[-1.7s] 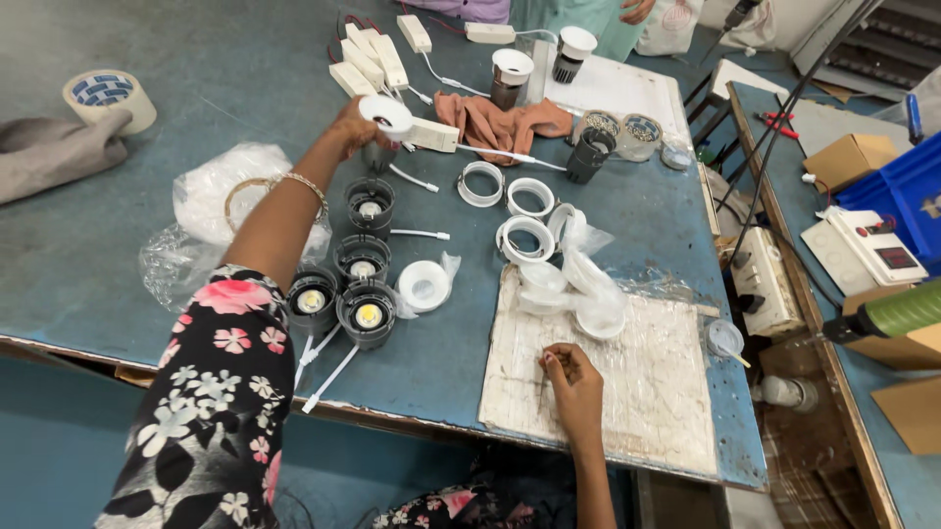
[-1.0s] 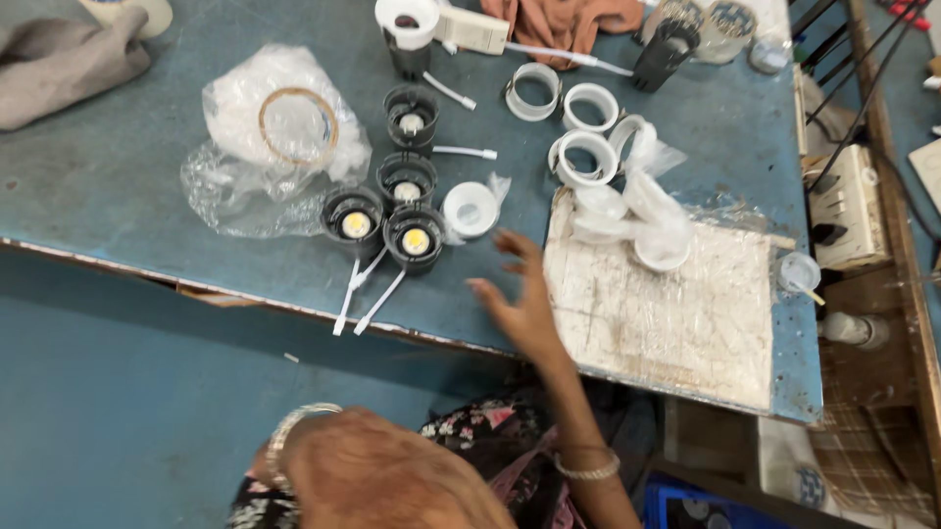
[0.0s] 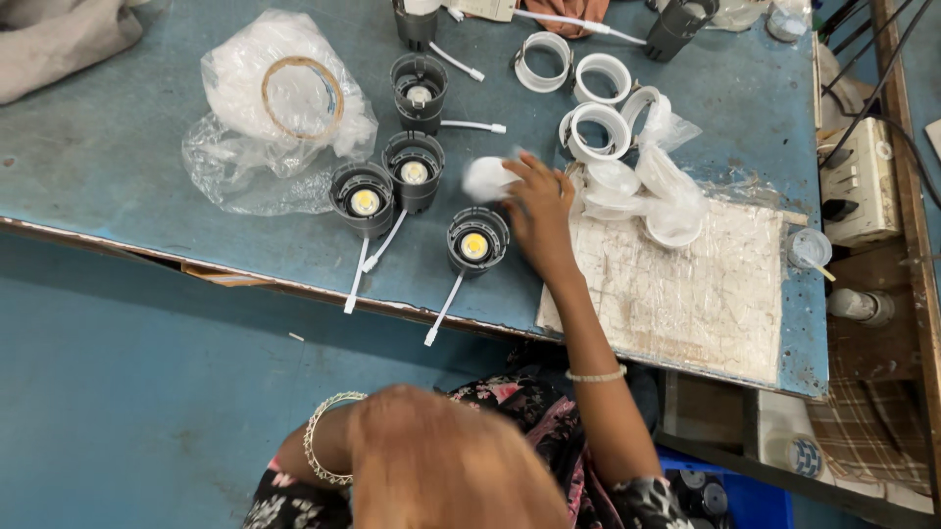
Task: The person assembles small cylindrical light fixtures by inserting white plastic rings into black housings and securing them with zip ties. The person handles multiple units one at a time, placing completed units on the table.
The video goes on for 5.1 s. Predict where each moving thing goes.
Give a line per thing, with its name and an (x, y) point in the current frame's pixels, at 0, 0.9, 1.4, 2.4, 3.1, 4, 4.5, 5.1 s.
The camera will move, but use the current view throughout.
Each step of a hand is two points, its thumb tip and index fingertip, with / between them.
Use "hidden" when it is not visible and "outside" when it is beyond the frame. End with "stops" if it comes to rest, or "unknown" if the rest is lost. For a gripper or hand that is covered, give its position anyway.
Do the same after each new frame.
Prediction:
white conical plastic ring: (490, 179) (590, 315) (587, 325) (625, 346) (605, 350) (577, 281) (555, 294) (587, 264)
small translucent plastic bag: (493, 178) (605, 303) (596, 318) (607, 312) (603, 327) (425, 305) (478, 359) (457, 303)
left hand: outside (577, 289)/(576, 278) (579, 305)/(582, 294) (566, 255)/(562, 252) (601, 308)/(605, 305) (450, 236)/(443, 239) (503, 293)/(514, 294) (509, 285)/(464, 223)
right hand: (506, 203)/(505, 193) (618, 313)/(600, 303) (611, 319)/(595, 318) (673, 355)/(652, 337) (614, 359)/(625, 335) (624, 283)/(605, 279) (598, 303)/(579, 288) (621, 287)/(605, 251)

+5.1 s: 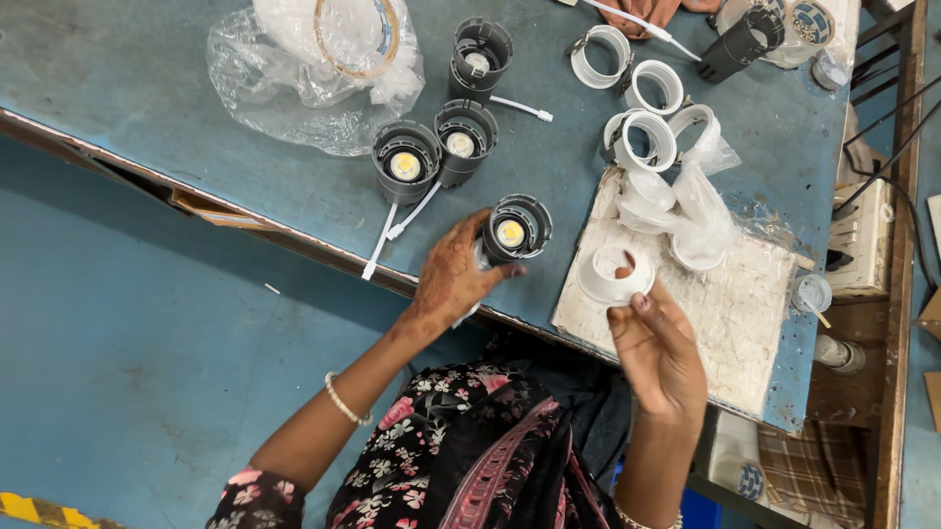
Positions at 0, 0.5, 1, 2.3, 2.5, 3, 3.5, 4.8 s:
black cylindrical LED housing with white lead: (513, 232) (545, 243) (558, 245) (554, 249) (554, 248) (547, 257) (545, 259) (544, 246)
white conical plastic ring: (616, 272) (575, 224) (607, 224) (595, 233) (593, 231) (565, 238) (562, 245) (564, 235)
small translucent plastic bag: (473, 287) (487, 289) (501, 292) (496, 305) (496, 307) (494, 306) (496, 307) (490, 273)
left hand: (525, 277)/(489, 205) (561, 282)/(530, 226) (552, 287)/(549, 221) (558, 295)/(549, 221) (558, 303)/(545, 218) (556, 298)/(552, 225) (554, 298)/(554, 228) (541, 282)/(547, 226)
right hand: (642, 300)/(630, 262) (578, 264)/(582, 241) (622, 260)/(631, 245) (608, 268)/(619, 255) (607, 265)/(615, 252) (572, 279)/(571, 265) (579, 286)/(570, 272) (579, 275)/(567, 261)

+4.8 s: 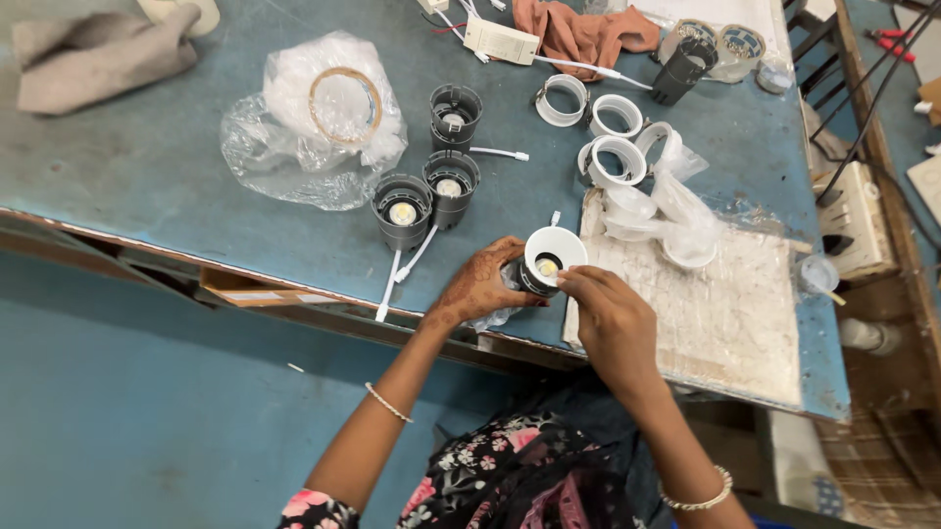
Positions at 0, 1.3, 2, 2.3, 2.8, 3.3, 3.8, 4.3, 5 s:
black cylindrical LED housing with white lead: (541, 273) (542, 278) (541, 275) (539, 275) (541, 276) (540, 277) (534, 220) stops
white conical plastic ring: (554, 256) (563, 253) (565, 254) (559, 258) (555, 260) (552, 258) (546, 198) stops
white conical plastic ring: (628, 209) (628, 209) (628, 209) (628, 209) (628, 209) (628, 209) (624, 208) (567, 303) (572, 330)
small translucent plastic bag: (496, 309) (494, 297) (492, 297) (491, 297) (491, 296) (492, 302) (498, 275) (511, 380) (509, 401)
small translucent plastic bag: (626, 225) (626, 225) (626, 225) (626, 225) (626, 225) (626, 225) (624, 223) (571, 357) (558, 378)
left hand: (546, 308)/(542, 256) (527, 240)/(541, 231) (527, 248)/(536, 232) (528, 251)/(535, 234) (530, 256)/(536, 234) (533, 265)/(536, 235) (542, 243)/(504, 190) (564, 331)/(561, 324) (550, 343)/(541, 344)
right hand: (578, 292)/(563, 280) (577, 290)/(566, 278) (579, 292)/(568, 281) (574, 296)/(558, 282) (570, 296)/(556, 286) (557, 296)/(553, 282) (626, 242)/(636, 228) (604, 320)/(599, 317) (603, 334)/(606, 332)

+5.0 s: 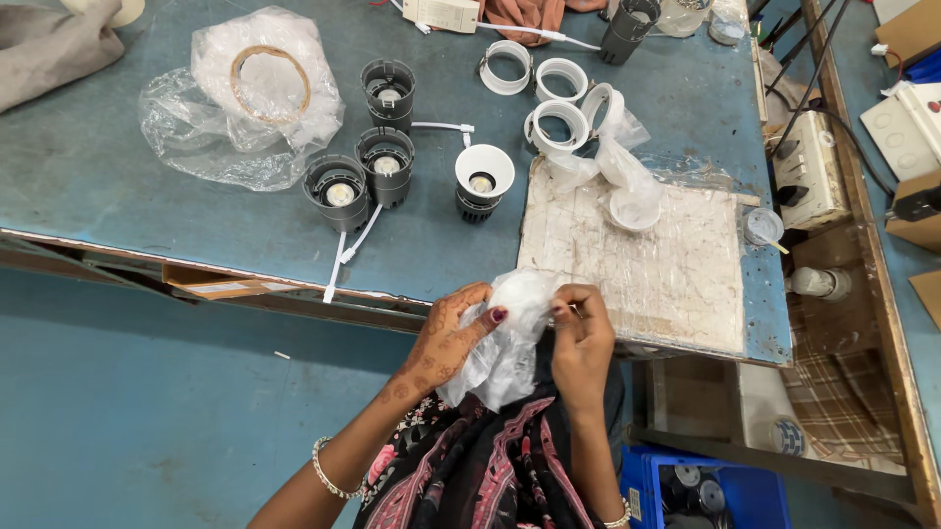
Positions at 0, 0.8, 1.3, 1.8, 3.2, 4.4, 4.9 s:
black cylindrical LED housing with white lead: (338, 191) (338, 191) (338, 191) (338, 191) (542, 249) (564, 265) (559, 273)
white conical plastic ring: (523, 298) (505, 304) (481, 334) (530, 299) (627, 289) (586, 246) (571, 249)
small translucent plastic bag: (468, 370) (454, 374) (424, 367) (304, 285) (495, 330) (490, 337) (504, 341)
small translucent plastic bag: (510, 345) (488, 354) (474, 379) (324, 312) (493, 329) (487, 336) (501, 339)
left hand: (503, 313)/(498, 314) (472, 284)/(492, 299) (468, 294)/(488, 298) (302, 230)/(286, 234) (565, 287)/(533, 227) (565, 308)/(560, 240) (576, 318)/(555, 247)
right hand: (556, 301)/(558, 299) (540, 326)/(539, 306) (517, 332)/(505, 337) (572, 300)/(551, 286) (647, 315)/(655, 295) (607, 278)/(616, 259) (584, 284)/(582, 271)

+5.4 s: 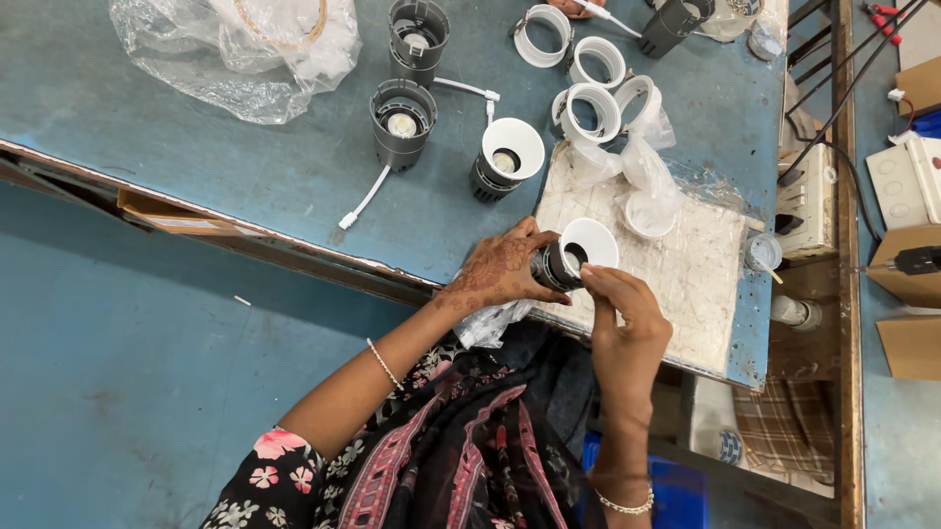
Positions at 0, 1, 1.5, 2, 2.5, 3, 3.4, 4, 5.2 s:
black cylindrical LED housing with white lead: (557, 264) (568, 269) (567, 270) (568, 271) (565, 275) (567, 276) (582, 285) (592, 298) (591, 326)
white conical plastic ring: (588, 248) (587, 256) (586, 259) (586, 260) (581, 261) (584, 260) (615, 283) (626, 300) (618, 334)
small translucent plastic bag: (488, 323) (493, 296) (495, 297) (495, 301) (495, 306) (498, 313) (499, 345) (486, 321) (468, 329)
small translucent plastic bag: (488, 323) (493, 296) (495, 297) (495, 301) (495, 306) (498, 313) (499, 345) (486, 321) (468, 329)
left hand: (567, 310)/(556, 236) (561, 261)/(570, 231) (565, 250)/(569, 239) (570, 239)/(575, 247) (568, 242)/(573, 249) (568, 240)/(573, 244) (584, 315)/(589, 250) (570, 325)/(596, 262) (554, 329)/(581, 282)
right hand: (594, 284)/(588, 268) (595, 294)/(584, 281) (597, 295)/(590, 282) (597, 297)/(588, 283) (595, 306)/(581, 285) (588, 307)/(582, 285) (621, 291)/(627, 273) (610, 334)/(632, 266) (594, 365)/(629, 299)

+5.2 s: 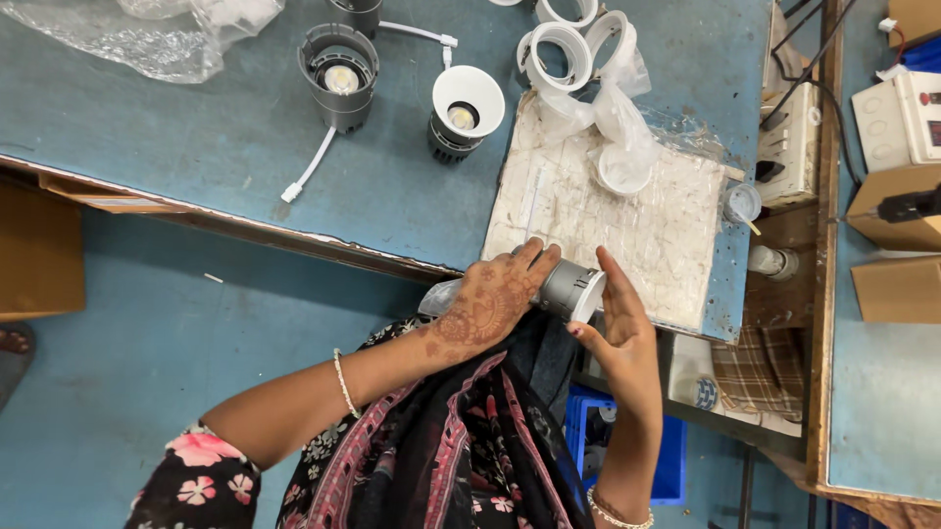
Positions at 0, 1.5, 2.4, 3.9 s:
black cylindrical LED housing with white lead: (563, 289) (578, 354) (676, 224) (673, 223)
white conical plastic ring: (590, 298) (625, 345) (710, 211) (709, 216)
small translucent plastic bag: (440, 298) (429, 401) (347, 269) (440, 347)
small translucent plastic bag: (440, 298) (429, 401) (347, 269) (440, 347)
white conical ring in plastic wrap: (625, 169) (625, 169) (625, 169) (478, 267)
left hand: (529, 293)/(554, 244) (568, 412)/(550, 311) (297, 158)/(314, 193) (452, 246)/(468, 251)
right hand: (568, 329)/(604, 258) (644, 380)/(593, 283) (666, 199)/(702, 178) (520, 305)/(508, 298)

